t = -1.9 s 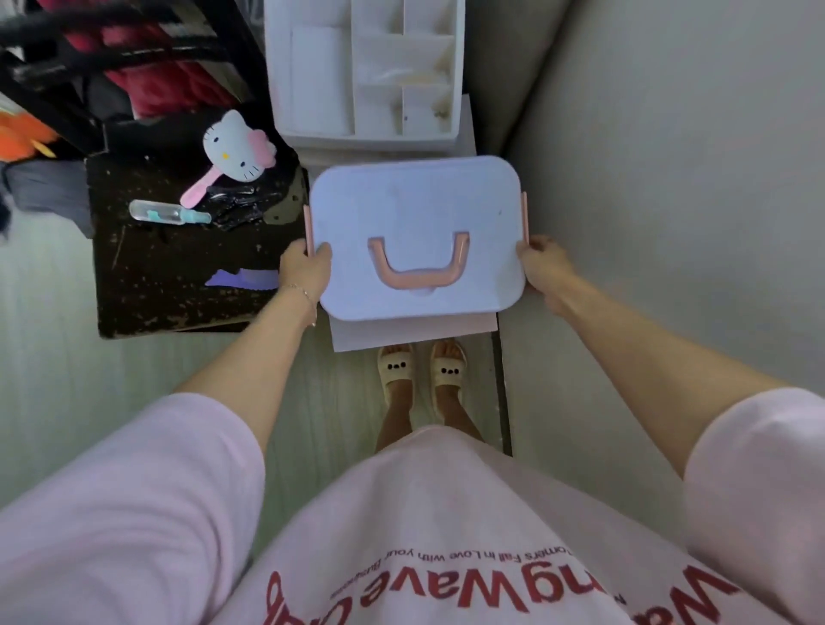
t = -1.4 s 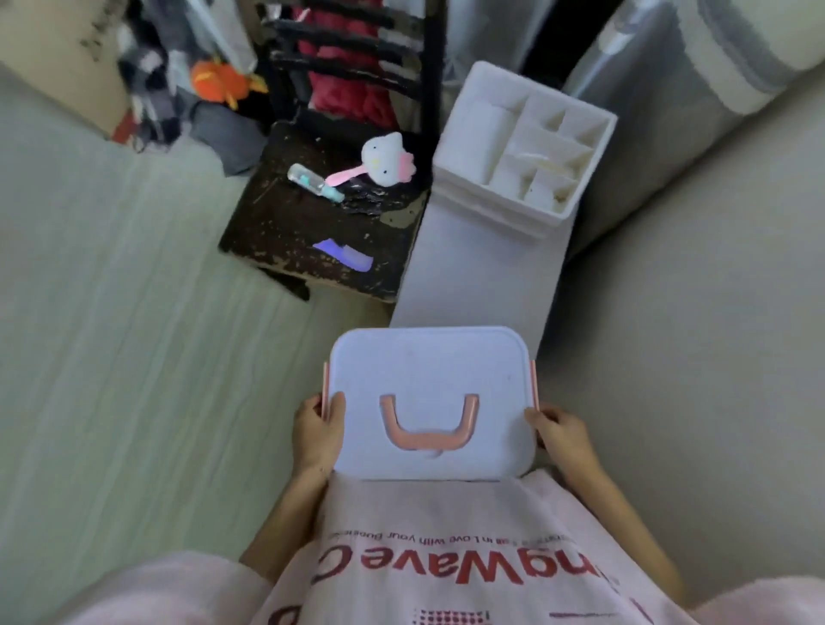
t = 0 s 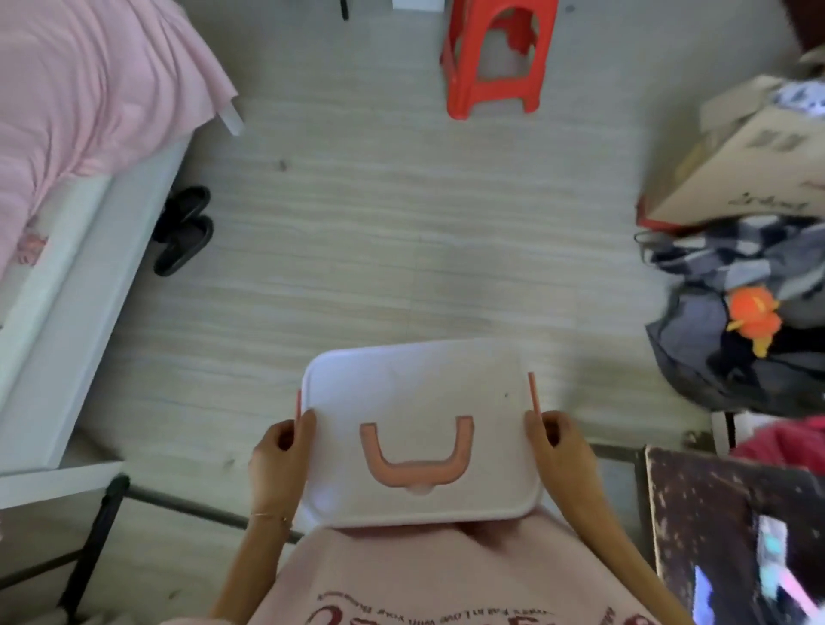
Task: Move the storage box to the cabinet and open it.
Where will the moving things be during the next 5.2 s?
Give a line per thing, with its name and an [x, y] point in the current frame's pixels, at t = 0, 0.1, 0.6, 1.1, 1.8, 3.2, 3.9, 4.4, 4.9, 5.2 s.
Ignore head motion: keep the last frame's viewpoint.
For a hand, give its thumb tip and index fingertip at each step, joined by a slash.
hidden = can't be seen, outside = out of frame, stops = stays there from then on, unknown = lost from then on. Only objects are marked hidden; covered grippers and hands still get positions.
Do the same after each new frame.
pink storage box: [419, 438] [426, 377] [427, 180] [397, 8] outside outside outside outside outside outside
white lid with pink handle: [419, 432] [426, 373] [426, 187] [399, 22] outside outside outside outside outside outside
left hand: [310, 411]/[307, 445] [317, 357]/[316, 392] [331, 181]/[329, 221] [320, 32]/[319, 48] outside outside outside outside outside outside
right hand: [526, 413]/[528, 430] [529, 359]/[534, 376] [514, 180]/[516, 192] [476, 23]/[478, 40] outside outside outside outside outside outside

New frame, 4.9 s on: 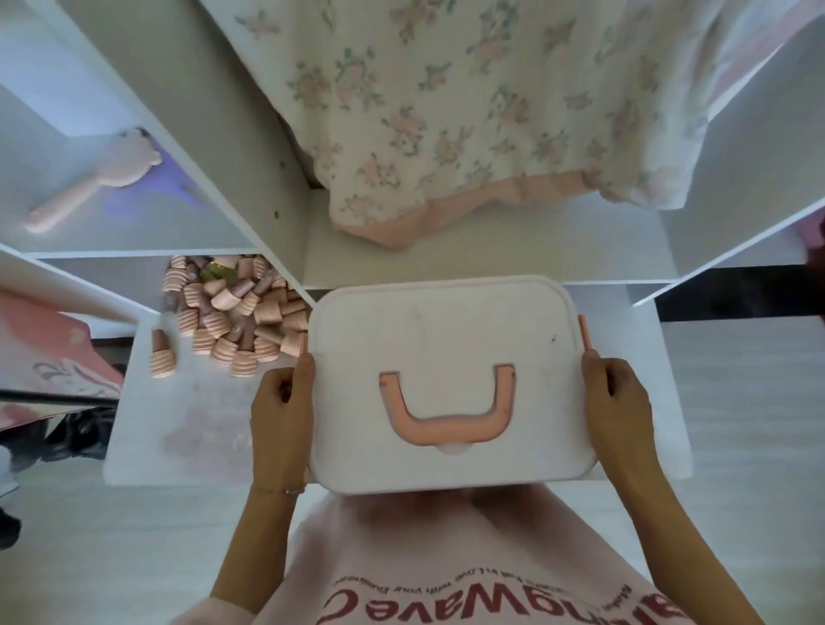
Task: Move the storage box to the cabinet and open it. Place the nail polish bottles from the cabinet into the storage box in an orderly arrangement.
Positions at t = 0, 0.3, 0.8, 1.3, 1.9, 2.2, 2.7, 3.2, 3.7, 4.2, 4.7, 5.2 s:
pink storage box: [449, 393] [447, 374] [448, 380] [447, 404] [447, 404] [447, 404] [447, 404] [447, 404] [447, 404] [447, 404] [447, 404] [495, 403]
white lid with pink handle: [449, 383] [446, 361] [447, 366] [449, 368] [443, 395] [440, 395] [448, 395] [509, 313] [530, 269] [570, 247] [563, 241] [565, 242]
clear tray of manicure tools: hidden hidden hidden hidden hidden hidden hidden [469, 407] [469, 407] [469, 407] [469, 407] [476, 390]
left hand: [304, 354]/[313, 383] [295, 318]/[320, 336] [286, 329]/[307, 349] [391, 301]/[370, 262] [419, 323]/[398, 287] [409, 315]/[400, 282] [361, 292]/[371, 279] [371, 291]/[365, 270] [414, 249]/[424, 257] [452, 252]/[452, 275] [462, 296]/[447, 296] [486, 301]/[476, 279]
right hand: [586, 352]/[579, 380] [582, 327]/[580, 360] [598, 337]/[585, 369] [529, 319]/[531, 280] [446, 450]/[446, 337] [449, 442]/[430, 382] [453, 338]/[435, 343] [565, 253]/[542, 267] [527, 336]/[516, 276] [557, 311]/[552, 275] [573, 270]/[565, 246] [597, 329]/[582, 333]

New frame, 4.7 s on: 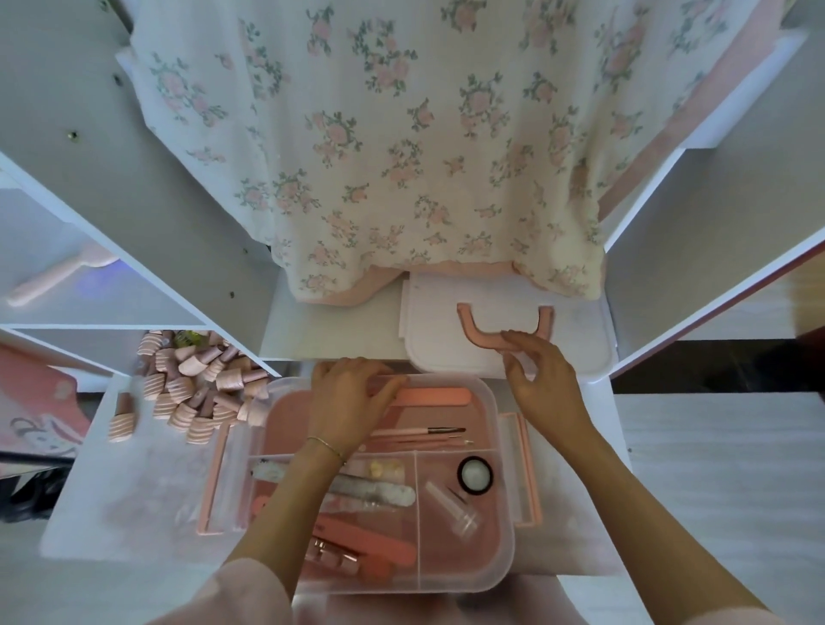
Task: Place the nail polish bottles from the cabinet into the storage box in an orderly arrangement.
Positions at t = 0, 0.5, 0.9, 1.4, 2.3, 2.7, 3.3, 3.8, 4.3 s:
pink storage box: [376, 487] [388, 491] [400, 495] [418, 491] [408, 494] [365, 492] [338, 527] [330, 537] [316, 547]
clear tray of manicure tools: [374, 474] [381, 477] [390, 479] [408, 471] [397, 480] [371, 480] [357, 500] [357, 503] [350, 511]
left hand: [401, 374]/[389, 374] [416, 382]/[410, 360] [523, 434]/[500, 439] [510, 430]/[502, 443] [381, 402]/[386, 384] [246, 441]/[240, 440] [193, 502]/[209, 501] [252, 509]/[248, 484] [231, 511]/[234, 491]
right hand: [506, 353]/[499, 330] [518, 415]/[497, 420] [554, 459]/[541, 450] [500, 505]/[503, 486] [485, 425]/[472, 403] [336, 429]/[315, 408] [221, 454]/[246, 474] [235, 463]/[242, 487] [230, 497]/[248, 499]

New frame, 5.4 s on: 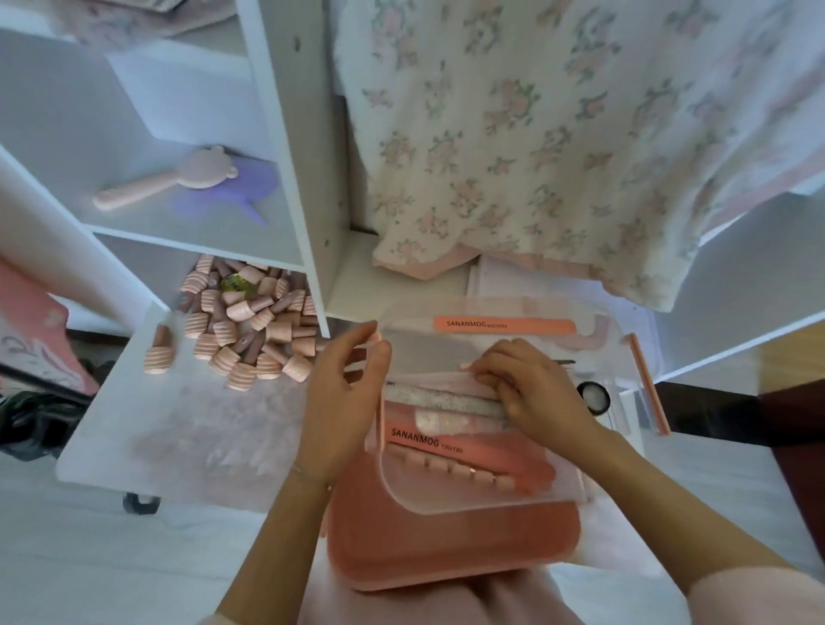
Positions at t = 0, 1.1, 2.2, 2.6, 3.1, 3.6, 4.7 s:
pink storage box: [451, 531] [451, 531] [418, 500] [369, 507] [285, 489] [298, 490] [298, 490]
clear tray of manicure tools: [496, 399] [573, 344] [578, 338] stops
ribbed pink nail polish bottle: hidden hidden hidden hidden hidden [278, 350] [243, 430]
left hand: [382, 339]/[381, 317] [490, 295]/[498, 306] [371, 403]/[380, 403] [319, 404]/[328, 402] [210, 358]/[223, 343] [159, 350]/[145, 351] [168, 364]/[162, 346]
right hand: [490, 375]/[472, 373] [567, 315]/[557, 311] [418, 424]/[413, 393] [372, 407]/[367, 404] [293, 372]/[290, 360] [271, 345]/[287, 352] [252, 447]/[241, 428]

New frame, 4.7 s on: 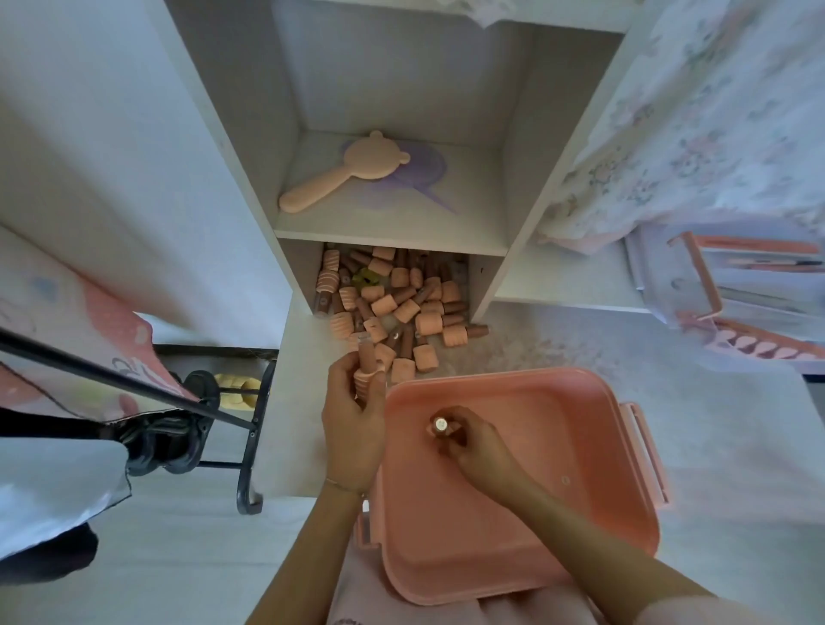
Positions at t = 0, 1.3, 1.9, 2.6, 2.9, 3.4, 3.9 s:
ribbed pink nail polish bottle: [440, 427] [415, 408] stops
ribbed pink nail polish bottle: [367, 371] [371, 375] [431, 404] [416, 429] [419, 430] [413, 426] [413, 422]
left hand: [379, 369]/[369, 350] [382, 378]/[375, 359] [422, 397]/[417, 376] [389, 385]/[400, 369] stops
right hand: [443, 442]/[429, 425] [436, 423]/[434, 412] [435, 426]/[430, 408] [425, 437]/[418, 419] [427, 437]/[427, 425] [421, 431]/[420, 420] [420, 428]/[424, 418]

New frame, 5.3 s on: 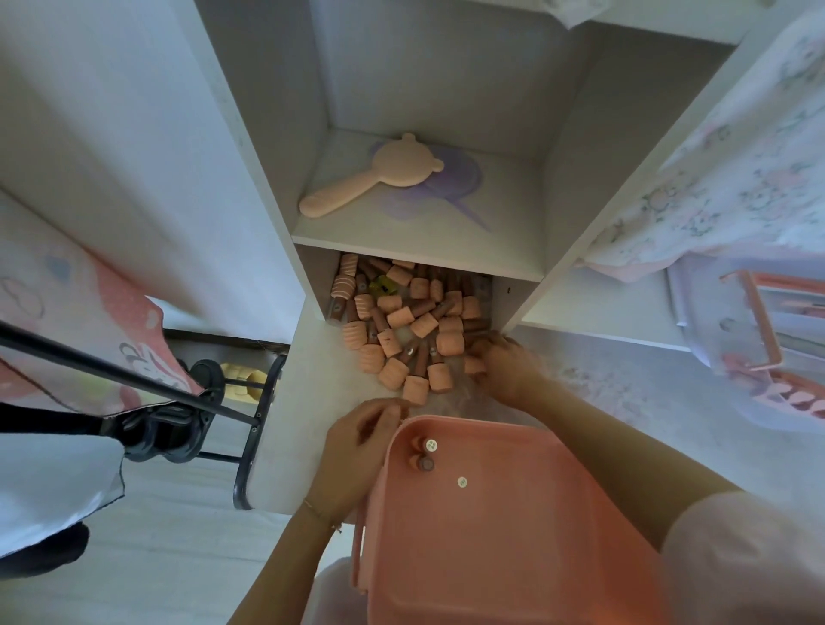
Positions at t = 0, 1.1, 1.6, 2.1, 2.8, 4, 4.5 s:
pink storage box: [503, 528] [523, 536] [523, 536] [528, 535] [537, 515] [542, 522] [542, 522]
ribbed pink nail polish bottle: [477, 365] [491, 469] [468, 500] [460, 493] [437, 463] [434, 462] hidden
ribbed pink nail polish bottle: [396, 370] [372, 392] [368, 417] [383, 427] [388, 415] [370, 407] [454, 446]
left hand: [393, 408]/[412, 403] [375, 396]/[368, 367] [376, 420]/[378, 401] [403, 421]/[401, 413] [410, 411]/[400, 400] [383, 405]/[384, 382] [455, 452]/[460, 427]
right hand: [475, 369]/[471, 347] [495, 475]/[491, 450] [464, 504]/[456, 478] [461, 501]/[463, 480] [442, 471]/[453, 464] [479, 461]/[480, 464] [447, 466]/[449, 439]

